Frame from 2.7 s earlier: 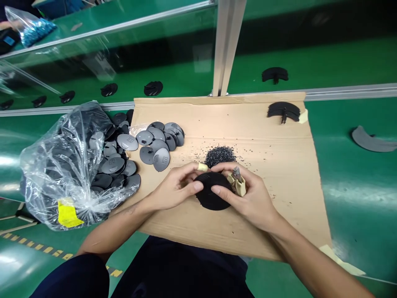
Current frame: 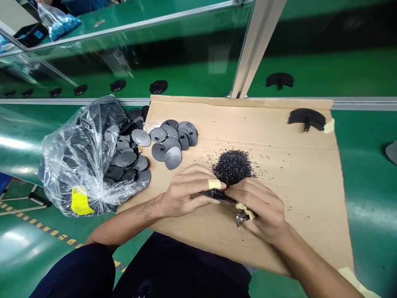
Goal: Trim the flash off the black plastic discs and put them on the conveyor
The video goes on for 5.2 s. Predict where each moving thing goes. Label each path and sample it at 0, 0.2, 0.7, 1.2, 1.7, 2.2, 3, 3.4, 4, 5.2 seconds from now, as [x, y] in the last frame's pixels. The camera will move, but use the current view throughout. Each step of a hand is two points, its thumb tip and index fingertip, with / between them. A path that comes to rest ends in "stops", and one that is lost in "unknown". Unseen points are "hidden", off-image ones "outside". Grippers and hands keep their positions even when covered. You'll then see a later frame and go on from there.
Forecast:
metal cutters with taped handles: [243, 215] [247, 208] [248, 218] [240, 224] [258, 202] [234, 189] [235, 183] [235, 183] [230, 219] [234, 192]
black plastic disc: [218, 196] [217, 192] [216, 198] [210, 216] [212, 186] [211, 190] [214, 191] [209, 182] [217, 191] [217, 196]
left hand: [221, 199]/[230, 185] [219, 196]/[227, 182] [213, 190]/[223, 192] [220, 209]/[218, 207] [218, 192]/[220, 180] [218, 196]/[221, 185] [219, 193]/[227, 183] [214, 184]/[219, 172] [212, 184]/[220, 182] [218, 195]/[211, 193]
right hand: [233, 199]/[222, 195] [230, 195]/[224, 194] [232, 200]/[225, 200] [225, 205]/[223, 211] [235, 190]/[234, 189] [236, 181]/[229, 178] [244, 179]/[238, 178] [239, 181]/[231, 174] [230, 197]/[222, 197] [238, 177]/[236, 180]

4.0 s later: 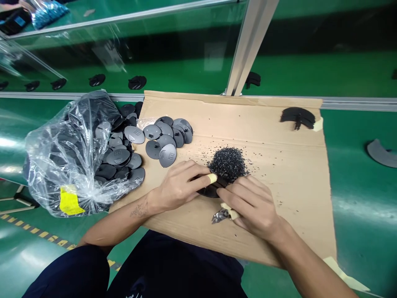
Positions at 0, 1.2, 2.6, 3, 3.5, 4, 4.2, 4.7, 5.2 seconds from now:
metal cutters with taped handles: [224, 214] [228, 188] [235, 189] [231, 208] [226, 202] [232, 197] [235, 197] [210, 210] [243, 173]
black plastic disc: [211, 187] [212, 192] [209, 182] [200, 208] [191, 66] [174, 74] stops
curved black plastic piece: [253, 79] [253, 79] [253, 79] [253, 79] [253, 79] [237, 65] [233, 61] [193, 198] [216, 185]
left hand: [207, 181]/[215, 179] [212, 191]/[206, 189] [214, 186]/[218, 172] [203, 194]/[209, 193] [186, 74]/[191, 76] unknown
right hand: [224, 193]/[216, 193] [232, 173]/[230, 177] [226, 183]/[222, 181] [231, 191]/[219, 191] [239, 188]/[224, 189] [240, 184]/[227, 185] [239, 184]/[227, 184] [219, 190]/[198, 183] [221, 166]/[230, 177]

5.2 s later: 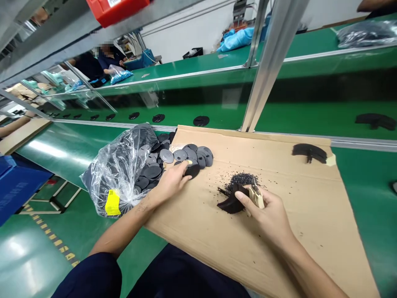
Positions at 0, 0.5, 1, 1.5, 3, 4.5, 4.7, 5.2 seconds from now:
metal cutters with taped handles: [256, 195] [261, 195] [257, 196] [258, 199] [245, 212] [237, 203] [237, 203] [237, 207]
curved black plastic piece: [233, 203] [240, 202] [234, 200] [234, 198] [227, 200] [221, 198] [221, 199] [222, 201]
black plastic disc: [192, 171] [232, 195] [229, 194] [229, 193] [222, 199] [216, 197] [217, 198] [219, 200]
left hand: [189, 175]/[189, 171] [226, 194]/[226, 185] [223, 196]/[226, 185] [226, 194]/[227, 181] [226, 203]/[234, 191] [226, 206]/[227, 196] [227, 209]/[228, 197] [226, 209]/[229, 199]
right hand: [237, 188]/[244, 199] [238, 189]/[244, 197] [234, 192]/[239, 195] [236, 192]/[239, 195] [232, 204]/[227, 202] [240, 197]/[233, 194] [240, 197]/[233, 195] [241, 197]/[239, 203]

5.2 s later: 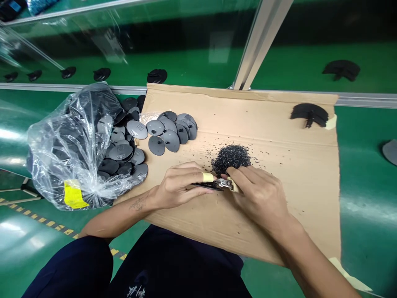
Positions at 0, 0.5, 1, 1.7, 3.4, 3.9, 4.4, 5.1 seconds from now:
metal cutters with taped handles: [226, 184] [225, 177] [226, 194] [242, 178] [228, 179] [229, 183] [230, 187] [218, 196]
curved black plastic piece: [210, 186] [211, 186] [212, 181] [213, 175] [218, 186] [207, 169] [199, 123] [198, 71]
black plastic disc: [205, 185] [207, 185] [207, 180] [208, 173] [213, 185] [205, 169] [195, 121] [195, 74]
left hand: [215, 191]/[218, 180] [216, 187]/[220, 179] [211, 181]/[215, 174] [204, 174]/[211, 166] [208, 184]/[220, 176] [213, 172]/[216, 162] [191, 115]/[199, 117] [244, 98]/[239, 102]
right hand: [232, 173]/[229, 179] [240, 171]/[231, 170] [222, 181]/[219, 182] [241, 170]/[233, 168] [242, 176]/[229, 170] [195, 166]/[192, 151] [239, 179]/[225, 174] [228, 187]/[223, 186]

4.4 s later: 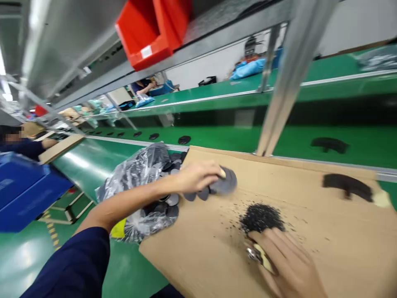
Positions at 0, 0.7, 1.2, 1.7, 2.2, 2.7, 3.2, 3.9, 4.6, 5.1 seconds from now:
metal cutters with taped handles: [258, 256] [245, 266] [285, 270] [262, 257] [277, 263] [276, 264] [276, 266] [277, 252] [275, 250] [272, 258]
curved black plastic piece: [226, 184] [225, 149] stops
black plastic disc: [223, 181] [223, 150] stops
curved black plastic piece: [347, 185] [347, 185] [350, 187] [227, 249] [232, 252] [242, 262] [233, 265] [244, 251] stops
black plastic disc: [203, 193] [203, 193] [203, 193] [203, 193] [205, 200] [237, 261] [228, 246] [237, 236] stops
left hand: [220, 176]/[225, 178] [262, 169]/[258, 170] [351, 195]/[361, 206] [222, 234]/[226, 228] [200, 201]/[201, 201] [237, 266]/[256, 272] [230, 251]/[234, 236] [236, 233]/[240, 215] [240, 237]/[243, 222] [239, 239]/[240, 233]
right hand: [267, 248]/[250, 237] [256, 257]/[251, 254] [275, 250]/[264, 240] [244, 247]/[252, 254] [253, 255]/[266, 263] [252, 259]/[265, 265] [252, 260]/[264, 266] [252, 239]/[258, 245] [250, 237]/[255, 242] [249, 241]/[249, 241]

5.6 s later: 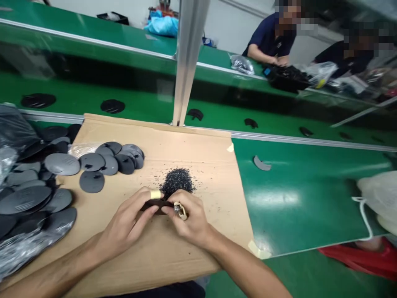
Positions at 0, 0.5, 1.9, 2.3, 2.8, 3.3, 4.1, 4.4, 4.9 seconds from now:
metal cutters with taped handles: [180, 210] [175, 213] [175, 214] [175, 215] [176, 217] [183, 197] [172, 201] [173, 198] [176, 196]
curved black plastic piece: [161, 206] [165, 208] [159, 206] [155, 209] [156, 211] [154, 200] [154, 207] [152, 202] [156, 197]
black plastic disc: [154, 205] [161, 209] [144, 206] [141, 209] [143, 211] [139, 201] [143, 207] [140, 203] [145, 198]
left hand: [155, 205]/[164, 194] [155, 206]/[168, 203] [155, 206]/[160, 194] [154, 209]/[159, 197] [155, 210]/[159, 200] [155, 205]/[157, 192] [157, 211]/[159, 201] [158, 209]/[160, 196] [155, 201]/[157, 190]
right hand: [165, 205]/[167, 207] [170, 209]/[165, 210] [168, 204]/[157, 206] [167, 206]/[157, 208] [165, 207]/[156, 209] [172, 193]/[165, 191] [171, 190]/[171, 194] [177, 192]/[171, 195] [168, 195]/[165, 192]

